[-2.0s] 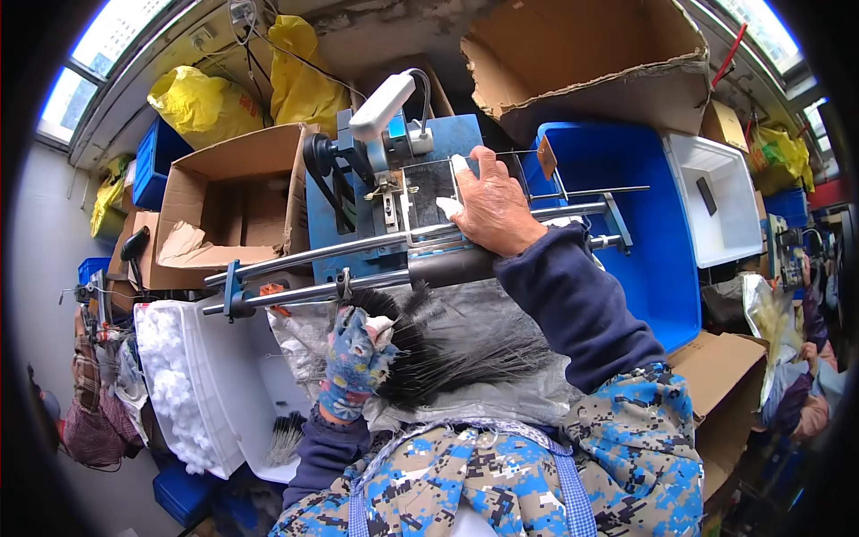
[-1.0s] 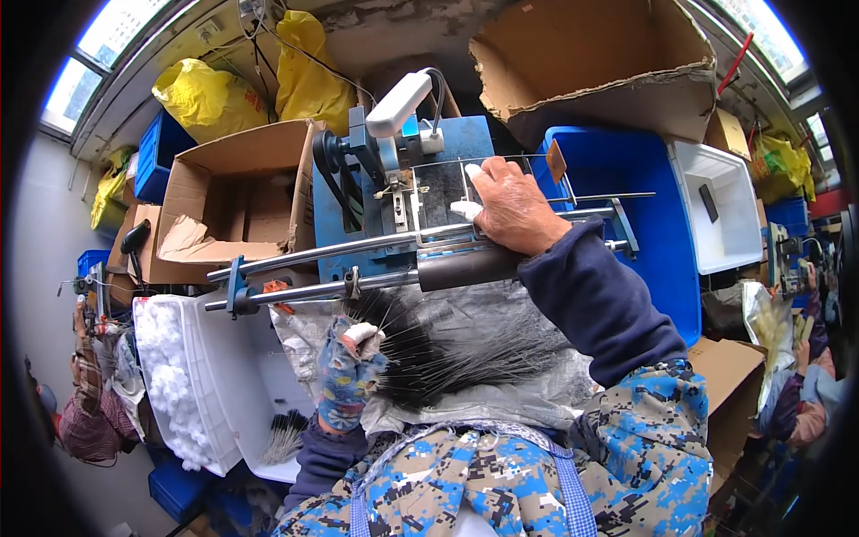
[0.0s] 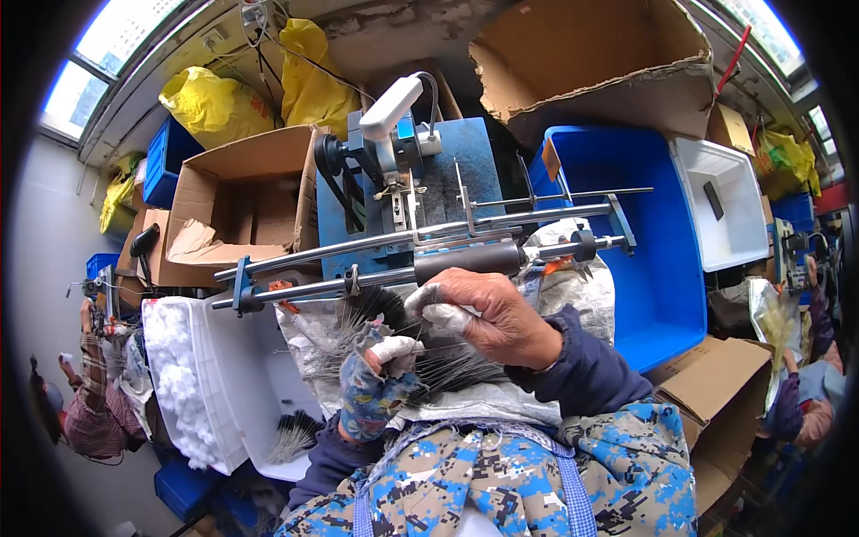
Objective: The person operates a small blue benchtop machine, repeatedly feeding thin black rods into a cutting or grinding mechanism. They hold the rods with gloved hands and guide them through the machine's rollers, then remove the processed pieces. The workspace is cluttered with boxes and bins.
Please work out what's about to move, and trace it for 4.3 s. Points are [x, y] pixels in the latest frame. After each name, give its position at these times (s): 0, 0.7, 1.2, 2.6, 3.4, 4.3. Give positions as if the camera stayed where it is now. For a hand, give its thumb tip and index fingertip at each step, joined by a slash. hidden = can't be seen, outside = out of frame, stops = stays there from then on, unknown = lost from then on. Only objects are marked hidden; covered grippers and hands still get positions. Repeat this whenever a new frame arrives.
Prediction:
sliding machine carriage with black grip: [466, 263] [466, 263] [466, 263] [460, 267] [403, 276] [463, 268]
thin wire brush with black bristles: [416, 322] [490, 157] [486, 161] [477, 159] [434, 165] [488, 189]
left hand: [412, 363]/[407, 344] [394, 350]/[392, 340] [399, 346]/[396, 335] [411, 350]/[409, 341] [407, 354]/[402, 346] [380, 358]/[375, 347]
right hand: [431, 325]/[418, 309] [440, 167]/[437, 164] [439, 175]/[434, 172] [457, 216]/[468, 173] [396, 220]/[415, 172] [518, 198]/[514, 199]

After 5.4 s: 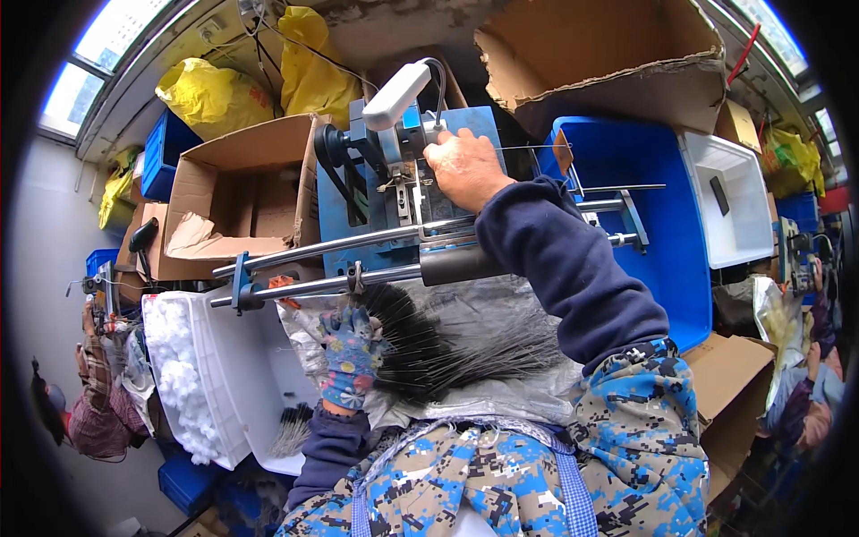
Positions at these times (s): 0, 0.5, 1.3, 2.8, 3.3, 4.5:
thin wire brush with black bristles: hidden hidden hidden [420, 336] [417, 339] [502, 146]
left hand: [376, 341]/[361, 310] [373, 335]/[369, 318] [388, 353]/[387, 335] [397, 357]/[393, 339] [395, 362]/[384, 343] [398, 339]/[398, 333]
right hand: [442, 166]/[439, 163] [442, 168]/[439, 164] [455, 178]/[469, 144] [475, 207]/[481, 173] [523, 172]/[519, 169] [445, 158]/[443, 156]

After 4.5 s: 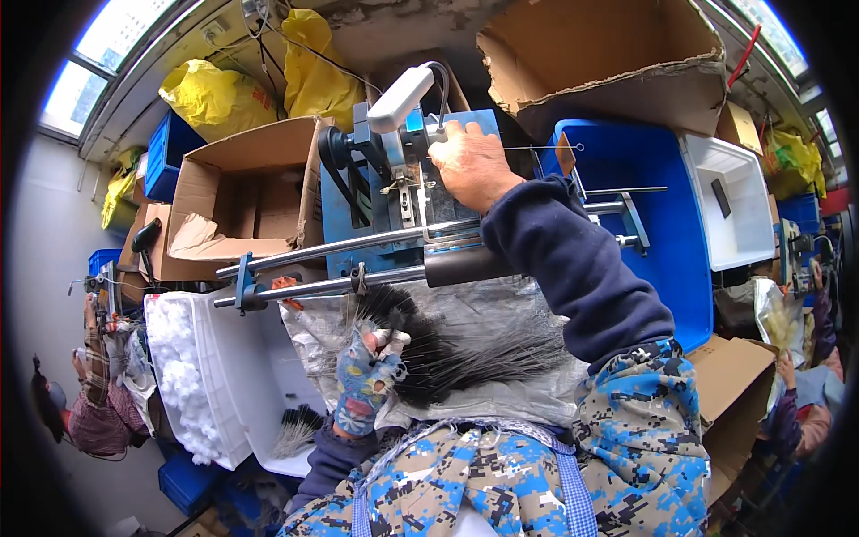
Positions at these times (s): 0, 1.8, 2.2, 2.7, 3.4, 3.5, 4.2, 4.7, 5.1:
sliding machine carriage with black grip: [472, 266] [471, 265] [437, 271] [475, 265] stops
thin wire brush with black bristles: [502, 149] [486, 152] [463, 155] [488, 153] hidden hidden hidden hidden hidden
thin wire brush with black bristles: hidden hidden hidden hidden [410, 348] [431, 352] [502, 154] stops
left hand: [400, 341]/[400, 336] [419, 343]/[419, 339] [423, 349]/[422, 340] [408, 347]/[410, 337] [408, 369]/[414, 354] [427, 373]/[435, 357] [359, 336]/[353, 322] [376, 349]/[367, 324] [369, 344]/[367, 328]
right hand: [446, 161]/[444, 159] [463, 205]/[477, 161] [424, 209]/[444, 162] [469, 209]/[477, 169] [544, 267]/[540, 265] [513, 327]/[505, 313] [450, 171]/[449, 166] [440, 172]/[438, 167] [446, 170]/[451, 149]

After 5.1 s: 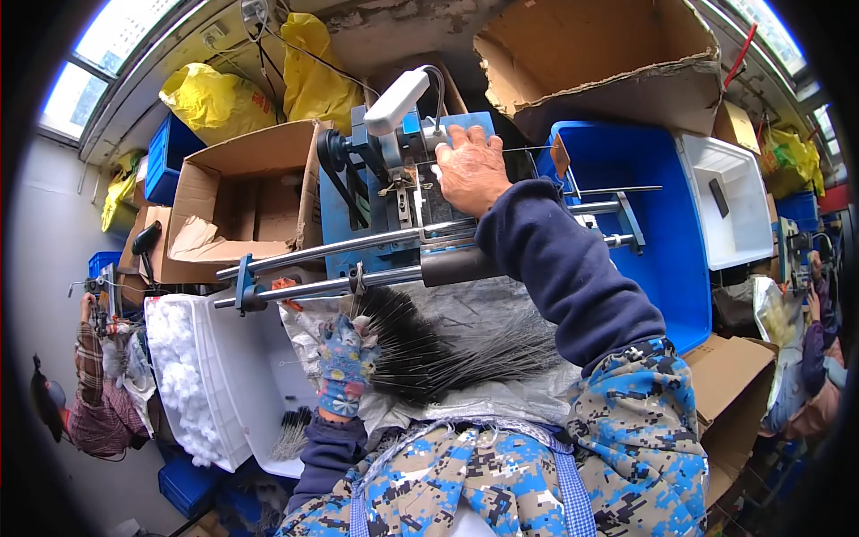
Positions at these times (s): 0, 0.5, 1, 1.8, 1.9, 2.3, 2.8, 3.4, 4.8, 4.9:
sliding machine carriage with black grip: [470, 266] [457, 266] [424, 268] [467, 266] stops
thin wire brush with black bristles: [491, 150] [472, 154] [446, 157] hidden hidden hidden hidden hidden hidden hidden
thin wire brush with black bristles: hidden hidden hidden [367, 332] [412, 329] [493, 170] [489, 153] [492, 154] [480, 154] [481, 154]
left hand: [367, 345]/[365, 329] [373, 357]/[366, 333] [364, 347]/[360, 334] [356, 355]/[351, 343] [409, 359]/[404, 343] [369, 364]/[357, 329] [370, 363]/[361, 331] [363, 352]/[361, 337] stops
right hand: [441, 172]/[445, 151] [442, 203]/[460, 159] [414, 209]/[432, 166] [458, 330]/[444, 311] [423, 353]/[406, 333] [454, 172]/[445, 166] [439, 171]/[439, 166] [437, 172]/[435, 169] [464, 206]/[470, 173] [482, 179]/[487, 154]

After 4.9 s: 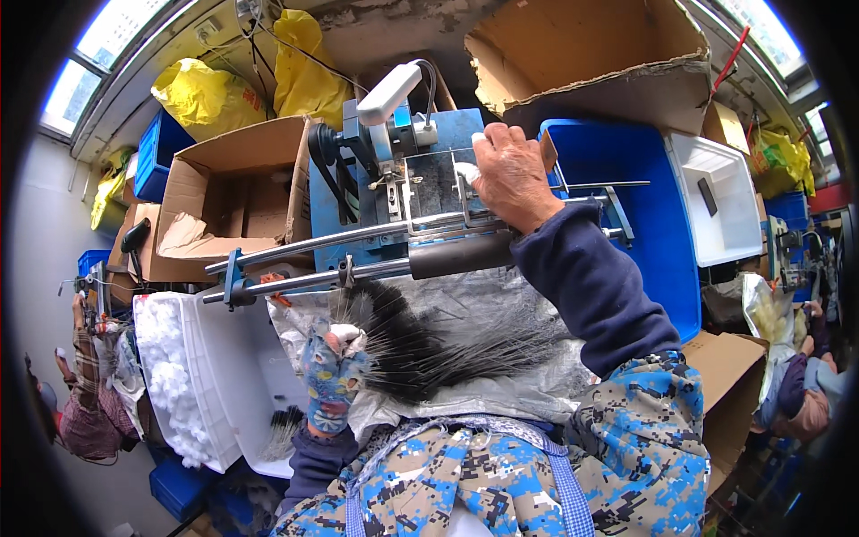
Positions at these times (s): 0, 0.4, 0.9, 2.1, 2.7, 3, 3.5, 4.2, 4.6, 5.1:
sliding machine carriage with black grip: [462, 256] [462, 256] [462, 256] [462, 256] [462, 256] [462, 256] [457, 257] [438, 259] [460, 256] [460, 256]
thin wire brush with black bristles: [475, 149] [527, 211] hidden hidden hidden hidden hidden hidden hidden hidden
thin wire brush with black bristles: hidden [342, 335] [498, 161] [488, 155] [487, 153] [486, 146] [476, 148] [459, 149] [480, 147] hidden
left hand: [357, 342]/[356, 332] [326, 337]/[324, 335] [370, 339]/[361, 318] [379, 345]/[381, 327] [381, 340]/[384, 326] [385, 342]/[388, 326] [389, 344]/[390, 327] [379, 348]/[378, 332] [391, 347]/[391, 325] [418, 339]/[411, 321]
right hand: [475, 173]/[481, 149] [520, 235]/[510, 233] [483, 196]/[467, 186] [435, 166]/[433, 163] [436, 165]/[434, 162] [431, 163]/[426, 161] [453, 204]/[465, 166] [427, 206]/[445, 158] [492, 158]/[490, 152] [447, 326]/[432, 309]

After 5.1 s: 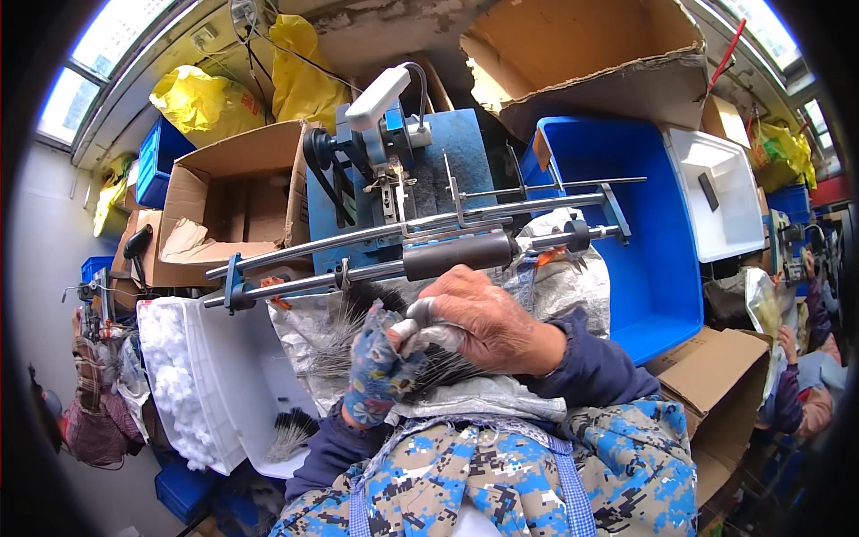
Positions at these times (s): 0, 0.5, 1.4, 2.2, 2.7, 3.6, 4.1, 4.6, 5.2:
sliding machine carriage with black grip: [456, 255] [456, 255] [456, 255] [456, 255] [451, 259] [451, 260] [444, 262] [532, 223] hidden
thin wire brush with black bristles: [419, 322] [486, 150] [473, 150] [470, 147] [465, 149] [466, 150] [461, 149] [448, 150] [441, 153]
left hand: [413, 342]/[406, 326] [367, 343]/[354, 324] [387, 353]/[382, 336] [383, 346]/[385, 328] [396, 342]/[403, 333] [371, 343]/[367, 336] [380, 349]/[375, 335] [523, 197]/[534, 165] [611, 154]/[619, 125]
right hand: [439, 330]/[423, 315] [431, 165]/[427, 163] [419, 170]/[418, 164] [416, 165]/[409, 163] [443, 200]/[455, 160] [437, 206]/[449, 157] [433, 202]/[448, 156] [431, 202]/[445, 173] [440, 222]/[449, 192]

